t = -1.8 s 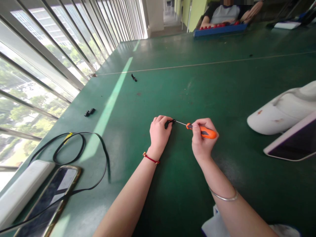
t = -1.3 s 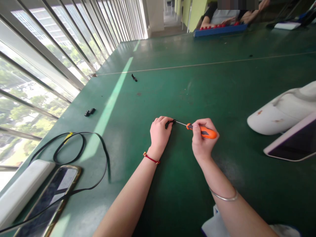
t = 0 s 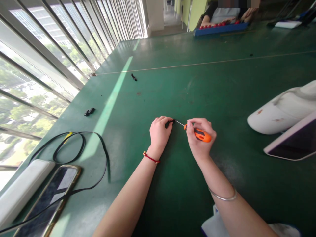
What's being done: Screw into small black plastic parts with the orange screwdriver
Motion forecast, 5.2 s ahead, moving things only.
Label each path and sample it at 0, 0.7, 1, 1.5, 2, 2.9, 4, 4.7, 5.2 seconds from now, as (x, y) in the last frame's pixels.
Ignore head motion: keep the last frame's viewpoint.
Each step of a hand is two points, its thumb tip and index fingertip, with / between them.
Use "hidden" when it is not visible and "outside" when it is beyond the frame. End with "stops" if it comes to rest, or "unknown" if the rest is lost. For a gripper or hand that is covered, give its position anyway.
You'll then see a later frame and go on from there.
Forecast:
right hand: (188, 124)/(189, 123) (186, 126)/(189, 122) (187, 127)/(194, 118) (186, 125)/(188, 123) (185, 125)/(186, 123) (187, 125)/(191, 119) (187, 124)/(187, 123) (187, 125)/(194, 117) (187, 125)/(189, 120)

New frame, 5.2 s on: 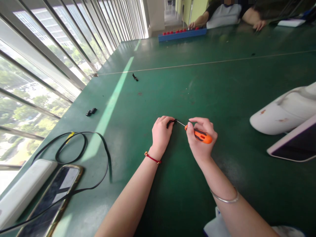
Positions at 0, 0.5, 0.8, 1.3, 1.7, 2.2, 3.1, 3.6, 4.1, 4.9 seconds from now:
orange screwdriver: (196, 132) (196, 128) (197, 133) (196, 130) (196, 131) (198, 126) (197, 134) (204, 126) (203, 126) (200, 124)
small black plastic part: (171, 122) (172, 122) (172, 122) (172, 122) (172, 122) (172, 122) (171, 122) (171, 122) (172, 124) (115, 127)
left hand: (172, 122)/(176, 121) (172, 123)/(176, 122) (173, 122)/(176, 122) (173, 122)/(176, 122) (173, 122)/(176, 121) (173, 122)/(176, 122) (172, 122)/(175, 122) (173, 123)/(175, 122) (175, 124)/(176, 123) (119, 127)/(120, 125)
right hand: (188, 125)/(191, 120) (188, 126)/(193, 119) (189, 124)/(191, 124) (189, 125)/(192, 119) (189, 125)/(193, 119) (189, 126)/(197, 117) (190, 127)/(192, 120) (202, 118)/(199, 122) (199, 118)/(197, 122) (196, 118)/(194, 122)

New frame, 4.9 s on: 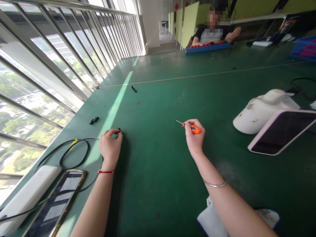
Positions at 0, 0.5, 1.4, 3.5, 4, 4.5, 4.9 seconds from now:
orange screwdriver: (191, 127) (191, 127) (190, 127) (196, 123) (196, 124) (194, 126) (194, 126)
small black plastic part: (117, 133) (111, 136) (111, 135) (172, 132) (171, 133) (168, 128) (168, 128)
left hand: (121, 133)/(121, 131) (107, 136)/(106, 135) (110, 136)/(108, 136) unknown
right hand: (186, 122)/(185, 125) (187, 123)/(186, 126) (186, 123)/(186, 126) (191, 122)/(192, 119) (189, 123)/(189, 124) stops

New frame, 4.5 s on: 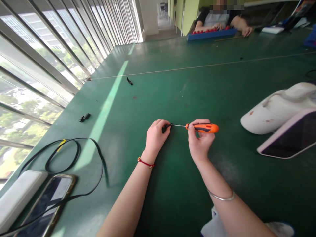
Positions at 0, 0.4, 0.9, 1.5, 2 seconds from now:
right hand: (190, 125)/(192, 127) (190, 125)/(192, 126) (191, 125)/(192, 127) (187, 125)/(192, 123) (186, 126)/(194, 120)

